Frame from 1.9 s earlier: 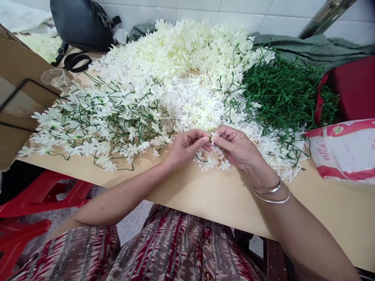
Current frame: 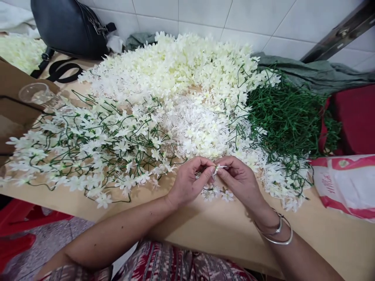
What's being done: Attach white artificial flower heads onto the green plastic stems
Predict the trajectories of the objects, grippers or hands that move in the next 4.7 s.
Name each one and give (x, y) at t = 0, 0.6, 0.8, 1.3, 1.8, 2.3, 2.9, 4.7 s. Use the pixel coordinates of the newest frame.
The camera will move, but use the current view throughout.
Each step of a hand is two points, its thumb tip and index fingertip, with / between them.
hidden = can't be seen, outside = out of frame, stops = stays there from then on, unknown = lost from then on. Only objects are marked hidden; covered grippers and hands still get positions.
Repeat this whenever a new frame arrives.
green branched plastic stem: (211, 186) (212, 184) (212, 183) (213, 184) (214, 185) (213, 187) (217, 190) (219, 193)
white flower head: (216, 169) (219, 168) (219, 167) (219, 168) (220, 170) (221, 170) (246, 157) hidden
left hand: (216, 167)/(214, 170) (218, 169)/(214, 165) (217, 167)/(213, 166) (218, 168)/(214, 170) (220, 170)/(216, 172) (220, 172)/(214, 171) (221, 183)/(221, 183) (227, 171)/(232, 157)
right hand: (215, 168)/(216, 169) (218, 168)/(221, 167) (218, 168)/(221, 167) (218, 168)/(221, 170) (217, 171)/(221, 171) (221, 173)/(221, 171) (249, 155)/(248, 155) unknown

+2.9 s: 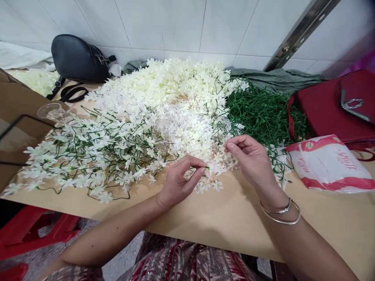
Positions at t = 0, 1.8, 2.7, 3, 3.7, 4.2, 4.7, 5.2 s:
green branched plastic stem: (203, 175) (203, 175) (200, 168) (201, 164) (206, 172) (208, 172) (210, 170) (212, 177)
white flower head: hidden hidden hidden hidden (214, 168) (215, 164) (216, 162) (225, 152)
left hand: (205, 169)/(206, 169) (208, 157)/(210, 145) (197, 147)/(204, 147) (199, 148)/(205, 146) (211, 156)/(208, 159) (214, 159)/(210, 160) (216, 160)/(210, 162) (213, 174)/(211, 172)

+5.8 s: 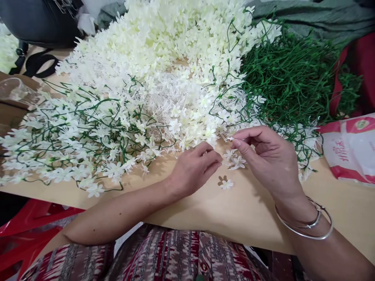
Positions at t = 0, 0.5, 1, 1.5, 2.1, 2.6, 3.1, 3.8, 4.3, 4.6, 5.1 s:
green branched plastic stem: (212, 172) (206, 163) (211, 162) (206, 146) (196, 147) (199, 157) (200, 162) (200, 168) (200, 166) (199, 168) (195, 190)
white flower head: (230, 138) (218, 144) (223, 145) (236, 141) (222, 154) (219, 161) (222, 153) (217, 154) (214, 151) (214, 152) (221, 180)
left hand: (219, 161)/(218, 161) (216, 146)/(210, 149) (221, 153)/(218, 152) (204, 138)/(209, 125) (208, 150)/(220, 116) (209, 143)/(209, 137) (216, 147)/(215, 147) (214, 153)/(212, 156) (213, 153)/(210, 157) (215, 152)/(212, 156) (217, 177)/(218, 177)
right hand: (234, 140)/(234, 141) (221, 149)/(225, 152) (223, 148)/(227, 151) (232, 140)/(240, 131) (218, 155)/(221, 156) (218, 160)/(221, 161) (220, 151)/(224, 154) (214, 154)/(217, 158) (211, 151)/(215, 156) (211, 151)/(216, 153) (231, 150)/(230, 151)

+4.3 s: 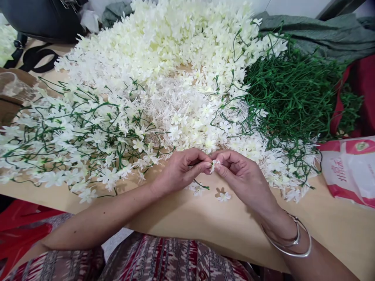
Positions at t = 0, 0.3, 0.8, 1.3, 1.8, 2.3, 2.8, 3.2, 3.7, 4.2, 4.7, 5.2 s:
green branched plastic stem: (200, 181) (198, 184) (194, 210) (187, 211) (185, 189) (185, 189) (185, 189) (185, 189) (185, 189) (185, 189) (192, 192) (203, 179)
white flower head: (214, 165) (215, 166) (221, 198) (206, 212) (202, 195) (202, 195) (202, 195) (202, 195) (202, 195) (202, 195) (203, 191) (224, 188)
white flower head: hidden hidden hidden hidden hidden (209, 148) (209, 150) (216, 160) (222, 162) (231, 160) (237, 154) (237, 162)
left hand: (213, 165)/(210, 169) (215, 165)/(212, 168) (217, 193)/(217, 193) (213, 209)/(210, 214) (217, 181)/(214, 170) (210, 155)/(201, 151) (212, 152)/(207, 148) (219, 159)/(218, 157) (216, 166)/(221, 161) (212, 164)/(220, 156) (185, 196)/(184, 206) (214, 166)/(215, 164)
right hand: (211, 164)/(216, 168) (212, 164)/(217, 165) (231, 163)/(231, 164) (237, 153)/(235, 151) (215, 172)/(224, 170) (209, 170)/(206, 172) (232, 156)/(231, 154) (224, 167)/(221, 168) (222, 163)/(222, 167) (228, 160)/(234, 162) (234, 154)/(241, 155) (232, 161)/(233, 160)

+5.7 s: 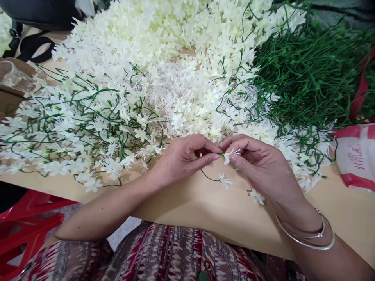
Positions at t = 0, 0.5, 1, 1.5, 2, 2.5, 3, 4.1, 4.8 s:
green branched plastic stem: (205, 172) (204, 172) (206, 171) (207, 173) (206, 173) (212, 168) (212, 165) hidden hidden
white flower head: (225, 181) (220, 178) (221, 177) (221, 179) (220, 179) (230, 177) (222, 168) hidden hidden
white flower head: (229, 157) (218, 157) (216, 156) (224, 156) (219, 157) (228, 151) (224, 156) hidden hidden
left hand: (221, 157)/(220, 155) (216, 157)/(213, 159) (213, 155)/(212, 159) (219, 157)/(216, 159) (217, 157)/(215, 159) (222, 153)/(222, 151) (217, 155)/(217, 155) (197, 125)/(210, 133) (211, 157)/(209, 156)
right hand: (224, 155)/(226, 157) (217, 156)/(220, 159) (216, 154)/(221, 159) (220, 155)/(226, 159) (217, 156)/(224, 160) (235, 147)/(233, 142) (223, 155)/(225, 155) (212, 176)/(212, 176) (234, 139)/(230, 143)

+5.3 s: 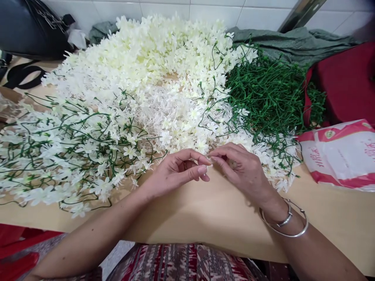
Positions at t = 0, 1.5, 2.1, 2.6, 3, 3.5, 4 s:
white flower head: hidden (202, 156) (207, 160) (208, 158) (209, 158) (214, 159) (218, 156)
left hand: (210, 171)/(210, 167) (199, 155)/(198, 157) (207, 160)/(206, 161) (208, 159)/(206, 160) (210, 161)/(208, 161) (211, 168)/(213, 165) (195, 146)/(202, 139)
right hand: (212, 157)/(209, 160) (209, 167)/(213, 173) (206, 165)/(212, 173) (208, 162)/(211, 168) (209, 163)/(214, 166) (216, 161)/(215, 163) (218, 157)/(218, 156)

